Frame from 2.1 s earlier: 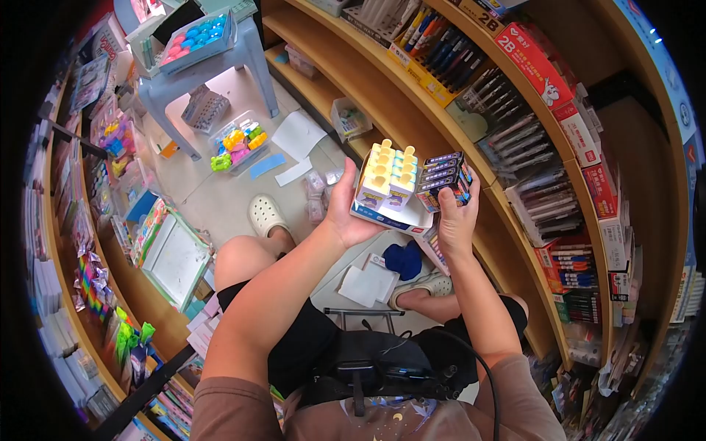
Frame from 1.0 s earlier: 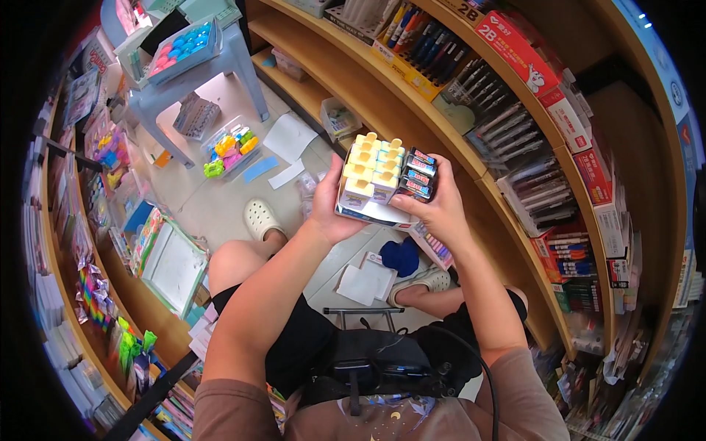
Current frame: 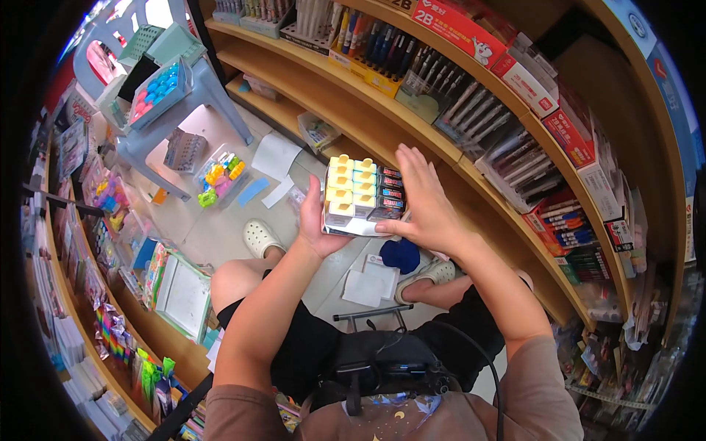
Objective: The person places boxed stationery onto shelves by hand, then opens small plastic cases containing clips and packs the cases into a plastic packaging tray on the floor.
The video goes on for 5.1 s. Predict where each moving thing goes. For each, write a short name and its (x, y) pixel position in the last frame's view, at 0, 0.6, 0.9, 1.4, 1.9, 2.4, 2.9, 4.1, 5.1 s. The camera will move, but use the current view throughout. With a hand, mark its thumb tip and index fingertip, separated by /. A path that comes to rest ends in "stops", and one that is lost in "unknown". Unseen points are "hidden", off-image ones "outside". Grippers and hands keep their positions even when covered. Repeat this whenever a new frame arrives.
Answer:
blue and white display box with yellow-capped items: (356, 200) (368, 212) (385, 229) (526, 300) (627, 338) (637, 305) (637, 291) stops
bunch of dark pencil lead packs: (390, 193) (410, 205) (422, 227) (551, 297) (632, 339) (640, 308) (641, 295) (641, 290) (635, 289)
left hand: (309, 173)/(360, 169) (342, 188)/(379, 186) (372, 216)/(401, 211) (521, 284)/(533, 289) (567, 324)/(561, 320) (621, 310)/(625, 299) (626, 289)/(635, 278) (598, 315)/(605, 313) (377, 279)/(369, 267)
right hand: (378, 230)/(404, 152) (392, 230)/(426, 165) (437, 279)/(419, 262) (549, 337)/(546, 321) (618, 357)/(618, 348) (635, 317)/(631, 311) (638, 303)/(631, 307) (640, 302)/(640, 300) (639, 307)/(637, 303)

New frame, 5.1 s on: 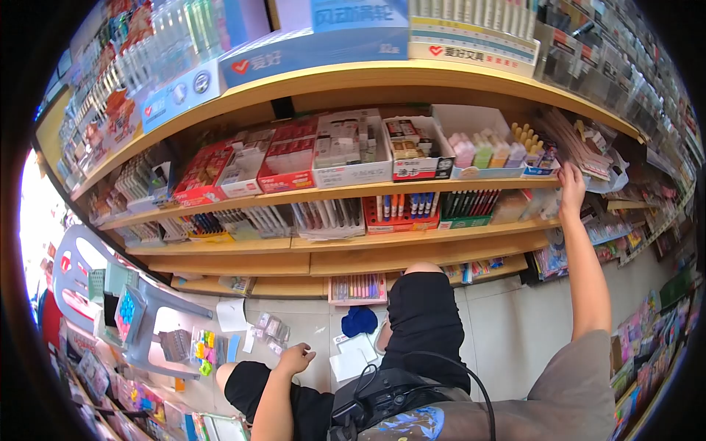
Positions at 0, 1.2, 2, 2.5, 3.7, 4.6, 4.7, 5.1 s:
left hand: (314, 355)/(308, 350) (291, 336)/(286, 331) (310, 361)/(307, 356) (310, 366)/(307, 360) (308, 352)/(304, 348) (318, 348)/(313, 344) (315, 348)/(310, 343) (307, 356)/(304, 351)
right hand: (568, 163)/(565, 161) (403, 286)/(403, 282) (373, 294)/(372, 287) (368, 296)/(367, 290) (388, 290)/(390, 286) (401, 295)/(402, 292) (390, 298)/(393, 296) (383, 299)/(385, 300)

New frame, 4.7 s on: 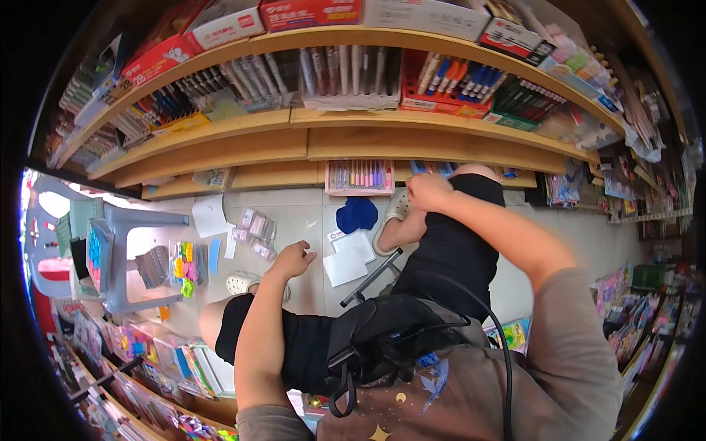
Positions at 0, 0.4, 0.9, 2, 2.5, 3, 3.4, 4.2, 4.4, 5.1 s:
pink box of pastel pens: (360, 176) (360, 176) (353, 179) (282, 234) (279, 228) (297, 194) (332, 165) (329, 152) (329, 152) (322, 144)
small pink eraser: hidden hidden hidden (313, 214) (310, 206) hidden hidden (364, 154) (370, 152) (368, 145)
left hand: (314, 255)/(307, 247) (305, 265)/(300, 258) (304, 270)/(299, 264) (252, 247)/(260, 244) (250, 243)/(257, 237) (263, 205)/(272, 202) (292, 169)/(310, 166) (281, 180)/(306, 177) (282, 179)/(305, 178) (285, 192)/(304, 198)
right hand: (413, 194)/(415, 191) (389, 192)/(391, 192) (378, 196)/(376, 195) (334, 235)/(327, 234) (322, 221)/(315, 195) (349, 191)/(332, 162) (382, 166)/(369, 145) (374, 157)/(373, 149) (372, 157)/(371, 149) (369, 145)/(371, 142)

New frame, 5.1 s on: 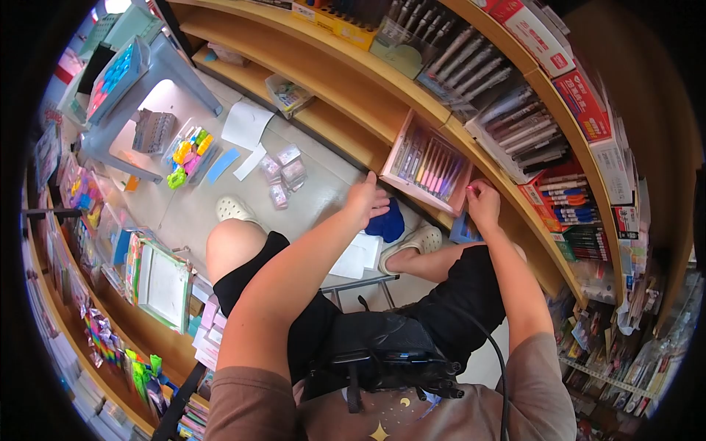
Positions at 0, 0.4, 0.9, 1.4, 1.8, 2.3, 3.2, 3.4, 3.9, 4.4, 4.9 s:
small pink eraser: (471, 190) (360, 175) (280, 92) hidden hidden hidden hidden hidden hidden hidden hidden
dark blue cloth: (387, 224) (387, 224) (387, 224) (387, 224) (387, 224) (387, 224) (387, 224) (387, 224) (387, 224) (385, 211) (390, 208)
left hand: (372, 171)/(376, 186) (385, 244)/(375, 236) (350, 265)/(342, 253) (350, 277)/(345, 262) (339, 269)/(333, 256) (332, 277)/(325, 259) (329, 275)/(323, 262) (322, 272)/(323, 261) (332, 280)/(324, 268) (340, 277)/(333, 265) (341, 276)/(333, 263)
right hand: (468, 189)/(471, 188) (357, 179)/(360, 175) (294, 95)/(290, 103) (371, 210)/(375, 207) (354, 148)/(367, 149) (380, 145)/(387, 145) (287, 97)/(288, 90) (289, 95)/(295, 81) (354, 213)/(356, 213) (381, 223)/(390, 216) (378, 244)/(371, 237)

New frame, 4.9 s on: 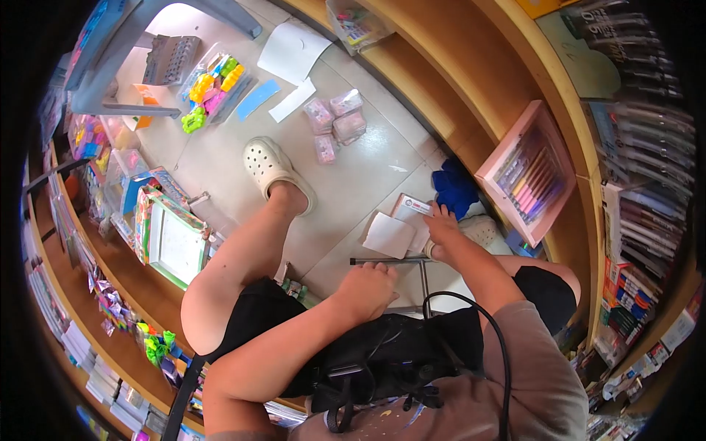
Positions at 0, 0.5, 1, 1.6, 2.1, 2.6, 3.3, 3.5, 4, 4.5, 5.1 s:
white packaging tray with red label: (411, 220) (398, 234) (420, 264) (414, 223) (404, 178) (394, 152) (394, 152) (394, 152) (393, 145) (390, 166) (340, 148)
left hand: (393, 297)/(386, 277) (401, 299)/(392, 279) (395, 279)/(384, 260) (395, 277)/(384, 255) (393, 285)/(391, 262) (402, 286)/(395, 263) (405, 290)/(399, 269) (396, 297)/(388, 277) (378, 293)/(374, 268) (377, 282)/(376, 243) (361, 288)/(361, 251)
right hand: (431, 229)/(425, 218) (409, 242)/(414, 240) (436, 257)/(439, 265) (429, 236)/(429, 237) (401, 202)/(404, 200) (404, 215)/(409, 217) (415, 231)/(416, 230) (410, 207)/(413, 209) (396, 171)/(414, 174) (420, 168)/(427, 156) (342, 122)/(353, 124)

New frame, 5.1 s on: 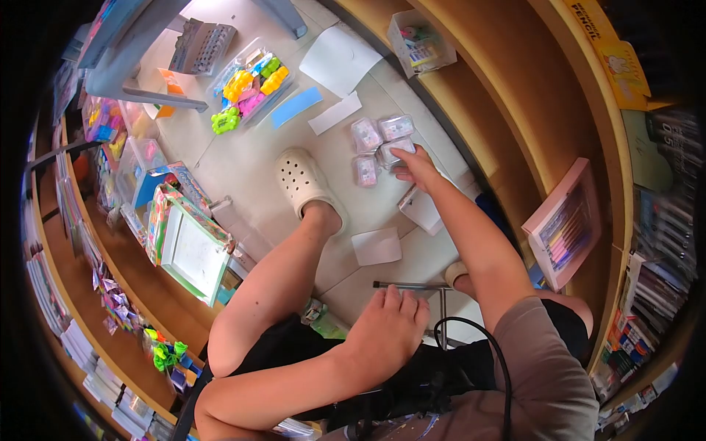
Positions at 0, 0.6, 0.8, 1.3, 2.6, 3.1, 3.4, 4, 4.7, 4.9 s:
small clear case of pink clips: (397, 151) (411, 155) (429, 175) (434, 194) (433, 184) stops
small clear case of pale clips: hidden (391, 155) (391, 155) (391, 155) (391, 155) (391, 155) (391, 155) (389, 158) (426, 208) (426, 203)
right hand: (391, 148)/(398, 149) (410, 155)/(414, 146) (434, 174)/(433, 169) (438, 189)/(436, 189) (432, 189)/(428, 188) (434, 200)/(434, 201) (421, 160)/(424, 158) (387, 164)/(406, 151) (422, 209)/(437, 209) (428, 205)/(440, 207)

